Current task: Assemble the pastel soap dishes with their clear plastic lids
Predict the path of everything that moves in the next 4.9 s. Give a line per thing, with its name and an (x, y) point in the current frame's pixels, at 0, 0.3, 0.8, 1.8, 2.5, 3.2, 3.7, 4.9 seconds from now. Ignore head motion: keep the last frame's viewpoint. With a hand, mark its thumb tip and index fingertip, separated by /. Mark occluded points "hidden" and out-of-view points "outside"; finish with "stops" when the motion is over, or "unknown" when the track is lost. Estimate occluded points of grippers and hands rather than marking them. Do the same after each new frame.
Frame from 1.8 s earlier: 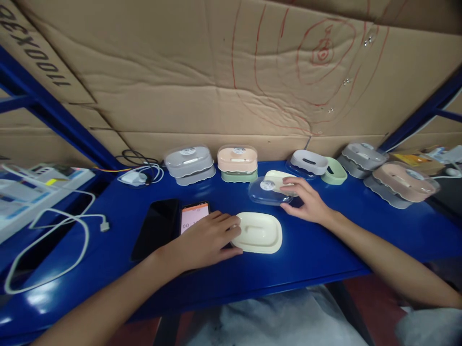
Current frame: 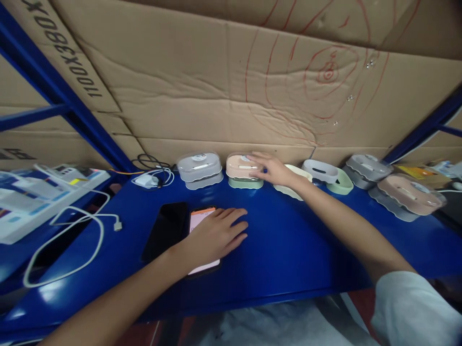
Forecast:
clear plastic lid: (244, 161) (255, 192) (289, 172) hidden hidden hidden hidden hidden
peach soap dish: (244, 167) (255, 197) (262, 214) (297, 167) (318, 168) stops
cream soap dish tray: hidden hidden (268, 224) (268, 224) (263, 219) (267, 204) (308, 160) (266, 183)
clear plastic lid: hidden (247, 172) (247, 172) (247, 172) (247, 172) (247, 172) (247, 172) (254, 209)
green soap dish: (245, 183) (245, 183) (245, 183) (245, 183) (245, 183) (245, 183) (245, 183) (255, 218)
left hand: (244, 234)/(246, 229) (246, 229)/(250, 222) (251, 246)/(263, 229) (251, 243)/(260, 232) (249, 244)/(257, 234) (249, 241)/(262, 230) (249, 244)/(258, 236) (243, 226)/(247, 210)
right hand: (250, 175)/(244, 156) (268, 208)/(260, 187) (292, 185)/(291, 170) (301, 181)/(297, 174) (270, 239)/(258, 218) (276, 220)/(267, 215) (319, 167)/(314, 162) (265, 221)/(258, 210)

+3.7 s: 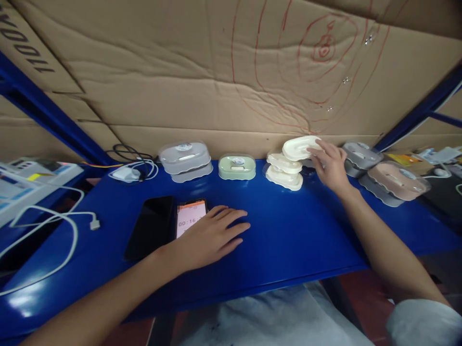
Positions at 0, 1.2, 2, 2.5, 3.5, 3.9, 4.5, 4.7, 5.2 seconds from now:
cream soap dish tray: (302, 148) (256, 172) stops
clear plastic lid: (237, 162) (246, 200) (229, 188) (226, 187) (229, 180) stops
green soap dish: (237, 168) (247, 210) (254, 213) (279, 208) (276, 155) stops
cream soap dish tray: hidden hidden (246, 230) (284, 229) (288, 216) stops
clear plastic lid: (183, 151) (183, 151) (183, 151) (183, 151) (186, 151) (186, 152) (249, 198) (248, 198) (240, 166)
gray soap dish: (185, 159) (185, 159) (185, 159) (185, 159) (187, 159) (187, 158) (249, 206) stops
left hand: (240, 237)/(250, 228) (234, 218)/(238, 202) (230, 212)/(224, 189) (226, 211)/(222, 192) (195, 176)/(190, 156) (186, 173)/(173, 150) (234, 215)/(236, 195) (233, 216)/(234, 188) (235, 221)/(246, 214)
right hand: (312, 156)/(308, 150) (257, 213)/(249, 201) (260, 233)/(249, 220) (277, 225)/(268, 208) (283, 169)/(274, 158) (278, 176)/(271, 167) (261, 220)/(248, 193) (262, 216)/(249, 196) (249, 177)/(242, 169)

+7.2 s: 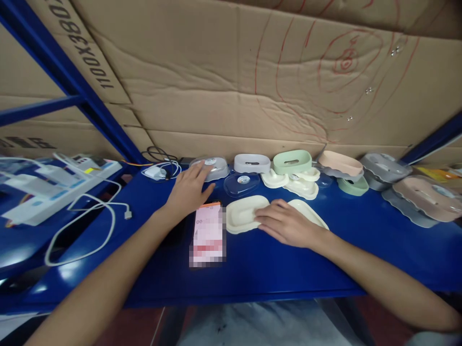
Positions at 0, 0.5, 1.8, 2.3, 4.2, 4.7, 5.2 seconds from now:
cream soap dish tray: (307, 216) (307, 216) (316, 187) (294, 150) (292, 155) stops
cream soap dish tray: (248, 214) (286, 158) (268, 162) stops
clear plastic lid: (211, 164) (210, 169) (248, 158) (251, 159) (251, 159) (251, 159) hidden
gray soap dish: (212, 170) (210, 175) (203, 175) (207, 176) (209, 172) (205, 174) (205, 174)
clear plastic lid: (430, 194) (430, 194) (430, 194) (430, 194) hidden (285, 217) (308, 174)
peach soap dish: (427, 200) (427, 200) (427, 200) (427, 200) hidden (285, 225) (286, 234)
left hand: (213, 184)/(212, 168) (209, 182)/(210, 169) (240, 173)/(245, 159) (208, 187)/(209, 175) (225, 188)/(225, 183) (261, 247)/(276, 233) (266, 262)/(278, 247)
right hand: (260, 225)/(253, 221) (297, 169)/(292, 159) (323, 208)/(316, 202) (301, 171)/(297, 160) unknown

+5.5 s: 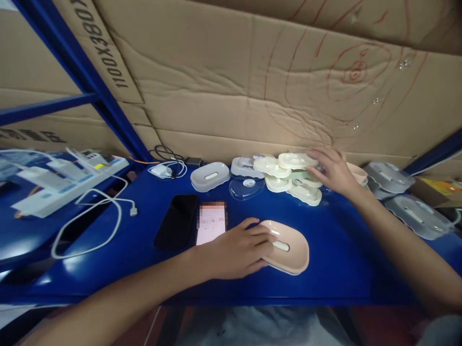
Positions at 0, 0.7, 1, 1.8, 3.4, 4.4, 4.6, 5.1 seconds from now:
gray soap dish: (210, 177) (210, 177) (210, 177) (210, 177) (217, 178) (222, 173) stops
peach soap dish: (282, 246) (275, 229) (243, 172) (212, 166) (205, 164) (218, 158) (221, 159) (223, 160)
cream soap dish tray: hidden (268, 247) (262, 231) (263, 229) (263, 230) (275, 156) stops
clear plastic lid: (421, 211) (421, 211) (421, 211) (421, 211) (421, 211) (421, 211) (407, 212) (386, 212)
gray soap dish: (419, 216) (419, 216) (419, 216) (419, 216) (419, 216) (419, 216) (419, 216) (395, 218)
left hand: (270, 265)/(268, 258) (255, 237)/(269, 239) (230, 184)/(235, 177) (215, 187)/(215, 178) (213, 182)/(210, 175) (220, 184)/(219, 168) (221, 184)/(219, 165) (223, 186)/(224, 171)
right hand: (306, 169)/(304, 156) (277, 281)/(271, 269) (273, 262)/(263, 243) (277, 250)/(268, 247) (278, 251)/(267, 245) (334, 157)/(328, 151) unknown

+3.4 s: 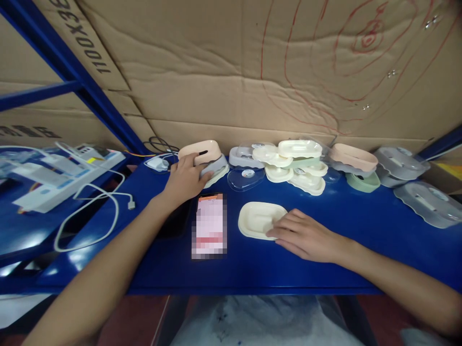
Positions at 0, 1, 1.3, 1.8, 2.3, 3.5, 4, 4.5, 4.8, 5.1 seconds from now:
gray soap dish: (213, 168) (218, 162) (220, 163) (220, 164) (221, 164) (222, 160) (222, 159) (216, 165) stops
peach soap dish: (199, 154) (211, 145) (215, 146) (217, 147) (213, 149) stops
cream soap dish tray: (263, 220) (276, 143) stops
clear plastic lid: (432, 200) (432, 200) (415, 200) (393, 200) (379, 200) (338, 192) stops
gray soap dish: (430, 206) (430, 206) (430, 206) (407, 207) (386, 209) (316, 229) (295, 211) (334, 143) (328, 139) (331, 142)
cream soap dish tray: hidden hidden hidden hidden hidden hidden (288, 225) (290, 212) (293, 212) (299, 211)
left hand: (211, 173)/(208, 165) (218, 175)/(215, 158) (218, 175)/(215, 155) (221, 177)/(221, 161) (223, 178)/(223, 162) (227, 182)/(228, 166) (229, 181)/(229, 166) (235, 188)/(239, 174) (289, 238)/(296, 224) (290, 223)/(294, 229)
right hand: (278, 241)/(267, 236) (341, 141)/(334, 135) unknown

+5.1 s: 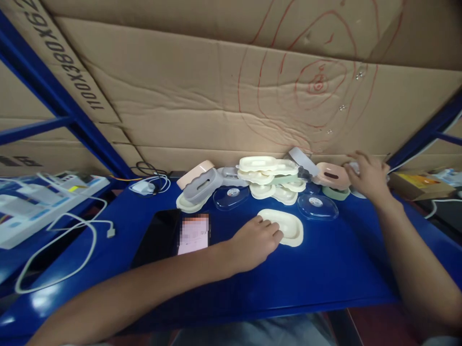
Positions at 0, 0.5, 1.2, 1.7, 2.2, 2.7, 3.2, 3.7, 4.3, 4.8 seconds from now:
cream soap dish tray: (281, 228) (232, 164) (218, 166) stops
clear plastic lid: (364, 172) (365, 171) (298, 181) (256, 233) (250, 219) (246, 218) stops
gray soap dish: (363, 178) (364, 177) (298, 189) (257, 242) (255, 235) (258, 237) (269, 229) (331, 164) (334, 170) (334, 170)
cream soap dish tray: hidden hidden hidden hidden hidden (270, 259) (270, 259) (270, 259) (266, 241) (267, 238)
left hand: (272, 240)/(277, 246) (226, 172)/(229, 170) (237, 222)/(239, 195) (246, 258)/(252, 228) (239, 234)/(242, 214) (240, 233)/(241, 214) (238, 230)/(238, 211) (243, 256)/(259, 238) (249, 269)/(261, 245) (252, 268)/(261, 252)
right hand: (346, 164)/(347, 156) (358, 173)/(375, 166) (304, 207)/(311, 177) (269, 261)/(257, 225) (269, 252)/(257, 237) (268, 257)/(255, 246) (287, 240)/(278, 236) (341, 172)/(339, 169) (359, 181)/(359, 176) unknown

